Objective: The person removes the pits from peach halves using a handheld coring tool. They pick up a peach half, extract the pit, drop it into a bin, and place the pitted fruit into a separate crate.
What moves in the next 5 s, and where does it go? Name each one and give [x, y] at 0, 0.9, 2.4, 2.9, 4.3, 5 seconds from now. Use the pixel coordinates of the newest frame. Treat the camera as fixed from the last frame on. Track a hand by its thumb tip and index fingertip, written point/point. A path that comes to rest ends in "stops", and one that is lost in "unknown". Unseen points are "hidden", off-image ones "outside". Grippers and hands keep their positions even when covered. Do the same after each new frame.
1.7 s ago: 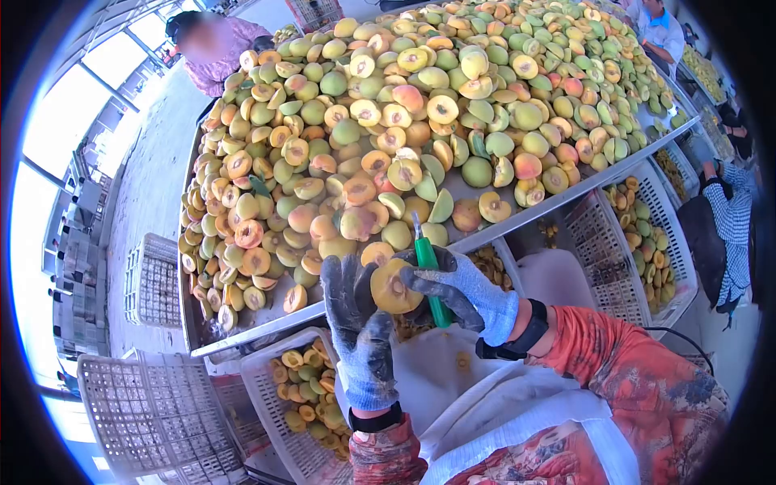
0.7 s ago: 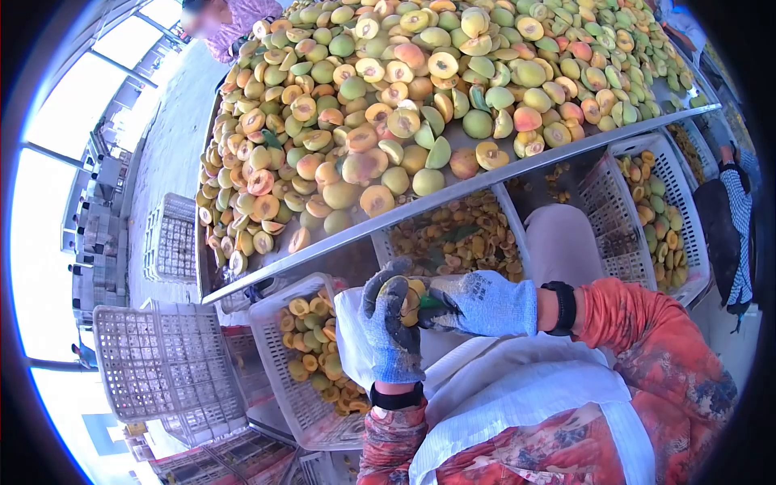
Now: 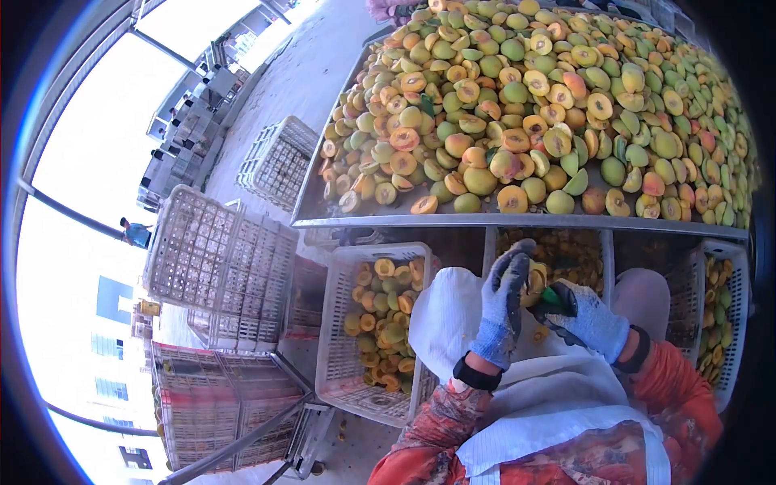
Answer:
green-handled coring tool: [549, 296] [552, 306] [547, 308] [545, 307] [579, 282] [568, 278]
yellow-green peach half: [532, 283] [545, 292] [535, 269] [541, 281] [566, 253] [539, 277]
left hand: [531, 272]/[526, 249] [556, 282]/[547, 263] [531, 253]/[530, 239] [541, 254]/[549, 250] [566, 218]/[575, 225] [532, 253]/[549, 256]
right hand: [545, 316]/[547, 299] [551, 324]/[556, 303] [539, 344]/[534, 314] [538, 345]/[535, 323] [569, 310]/[565, 290] [562, 295]/[568, 270]

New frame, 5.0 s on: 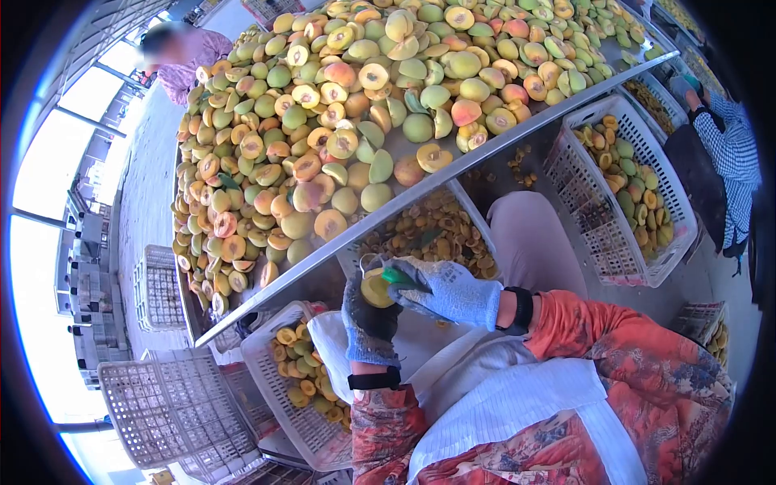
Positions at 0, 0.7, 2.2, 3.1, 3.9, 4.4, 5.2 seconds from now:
green-handled coring tool: [396, 278] [402, 313] [426, 282] [382, 323] [421, 329] [425, 257] [370, 293]
yellow-green peach half: [378, 287] [377, 310] hidden hidden hidden hidden hidden
orange peach half: [330, 224] [330, 224] [331, 225] [356, 322] [393, 295] hidden hidden
red-blushed peach half: [308, 196] [308, 196] [308, 196] [308, 196] [308, 196] [308, 196] [339, 290]
left hand: [354, 273]/[378, 261] [381, 299]/[375, 280] [320, 234]/[303, 232] [326, 309]/[339, 287] [373, 276]/[375, 259] [292, 278]/[266, 259] [309, 283]/[325, 260]
right hand: [397, 298]/[394, 269] [409, 324]/[410, 296] [430, 297]/[427, 266] [393, 341]/[394, 314] [414, 309]/[416, 344] [426, 272]/[443, 259] [377, 312]/[380, 282]

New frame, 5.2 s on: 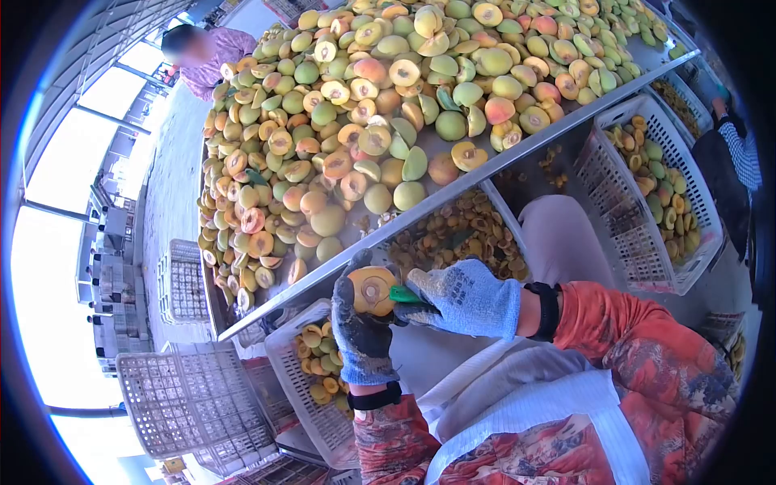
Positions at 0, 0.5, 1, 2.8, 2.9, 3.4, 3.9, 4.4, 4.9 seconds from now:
green-handled coring tool: [404, 295] [416, 348] [418, 323] [435, 303] [423, 316] [448, 266] [441, 266] [430, 323] [444, 340]
red-blushed peach half: [372, 291] [392, 337] [389, 315] [410, 304] [357, 330] hidden hidden hidden hidden
large yellow peach half: [327, 219] [327, 219] [327, 219] [327, 219] [327, 219] [331, 215] [314, 230] [400, 304] [407, 304]
left hand: [341, 283]/[358, 259] [369, 333]/[369, 314] [382, 314]/[371, 299] [394, 303]/[387, 283] [361, 330]/[352, 308] [347, 226]/[320, 199] [321, 237]/[310, 213] [353, 309]/[382, 279] [394, 305]/[383, 282]
right hand: [411, 315]/[414, 284] [426, 373]/[419, 347] [433, 334]/[430, 314] [434, 326]/[437, 315] [429, 335]/[431, 322] [448, 282]/[457, 273] [442, 288]/[438, 272] [434, 342]/[454, 326] [449, 333]/[444, 367]

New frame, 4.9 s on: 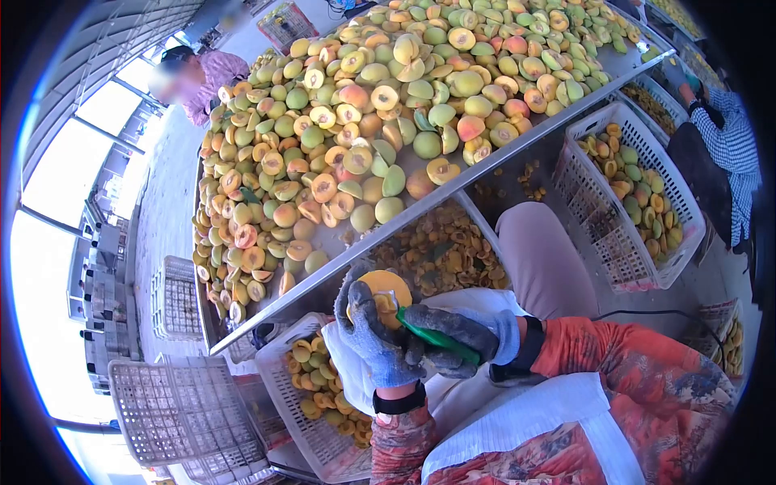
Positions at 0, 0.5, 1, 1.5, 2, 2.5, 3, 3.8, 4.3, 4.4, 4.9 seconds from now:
green-handled coring tool: [416, 325] [432, 257] [436, 248] [405, 316] [405, 320] [401, 338] [413, 330] [414, 324] [424, 295] [431, 279] [405, 266]
small green peach half: hidden hidden [328, 204] [367, 313] [381, 317] [376, 330] [390, 316] [391, 303] [398, 277] [406, 260] [375, 264]
left hand: [369, 294]/[360, 277] [310, 299]/[294, 276] [334, 205]/[324, 195] [348, 304]/[360, 291] [357, 304]/[374, 285] [361, 320]/[364, 303] [375, 307]/[371, 293] [381, 287]/[381, 276] [379, 250]/[397, 245] [378, 240]/[394, 234] [351, 248]/[366, 233]
right hand: [419, 317]/[418, 353] [436, 254]/[434, 278] [438, 250]/[434, 265] [414, 334]/[422, 315] [412, 338]/[422, 322] [411, 358]/[412, 350] [421, 350]/[415, 332] [424, 350]/[408, 334] [433, 318]/[415, 307] [436, 296]/[421, 294] [422, 277]/[410, 252]

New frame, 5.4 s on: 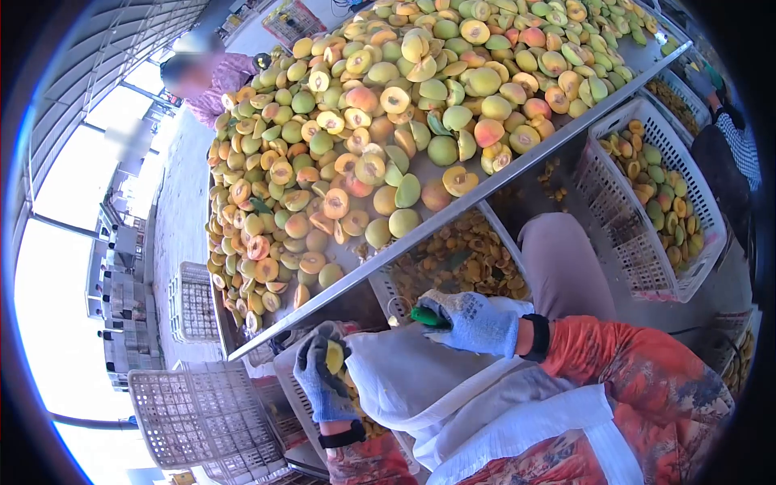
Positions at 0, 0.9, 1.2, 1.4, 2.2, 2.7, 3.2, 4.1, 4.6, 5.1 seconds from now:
green-handled coring tool: [426, 315] [442, 281] [419, 289] [392, 330] [401, 377] [431, 373] [472, 276] [431, 299] [418, 303] [416, 342]
orange peach half: [355, 223] [365, 212] [338, 280] [359, 321] [377, 353] [419, 337] [317, 355] hidden hidden hidden
green-skinned yellow peach half: [380, 233] [380, 233] [380, 233] [380, 233] [380, 233] [380, 233] [380, 233] [353, 284] [388, 340] [386, 337]
left hand: [331, 342]/[329, 328] [365, 214]/[349, 203] [324, 276]/[329, 259] [331, 314]/[341, 289] [354, 346]/[356, 324] [427, 325]/[428, 311] [318, 357]/[310, 349] [330, 273]/[348, 255] [381, 341]/[387, 315] [352, 332]/[368, 307]
right hand: [429, 334]/[425, 304] [448, 295]/[441, 279] [422, 312]/[424, 275] [402, 350]/[404, 318] [411, 399]/[413, 394] [432, 368]/[429, 382] [471, 293]/[485, 276] [436, 322]/[446, 299] [422, 323]/[436, 302] [424, 360]/[430, 331]

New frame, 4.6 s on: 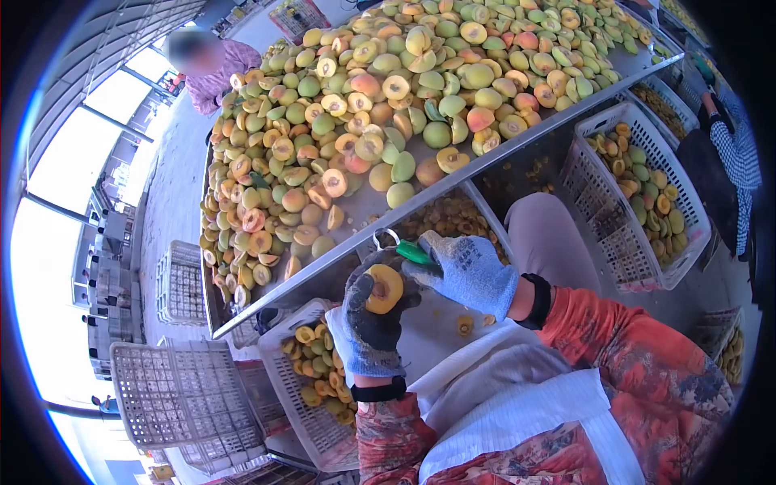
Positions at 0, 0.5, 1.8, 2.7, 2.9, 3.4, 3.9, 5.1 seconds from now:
green-handled coring tool: [412, 252] [409, 294] [404, 299] [413, 303] [414, 311] [422, 312] [420, 297] [442, 254]
green-skinned yellow peach half: [382, 289] [380, 286] [373, 293] [389, 289] [397, 295] [401, 303] [398, 285] [316, 360]
left hand: [376, 285]/[382, 264] [348, 277]/[365, 256] [342, 285]/[351, 255] [371, 275]/[374, 262] [389, 281]/[385, 270] [389, 275]/[394, 274] [386, 269]/[388, 257] [307, 348]/[299, 332]
right hand: [415, 271]/[429, 254] [416, 313]/[422, 284] [418, 319]/[416, 284] [422, 328]/[419, 318] [428, 318]/[424, 305] [436, 339]/[430, 333] [432, 323]/[429, 321] [447, 274]/[453, 262]

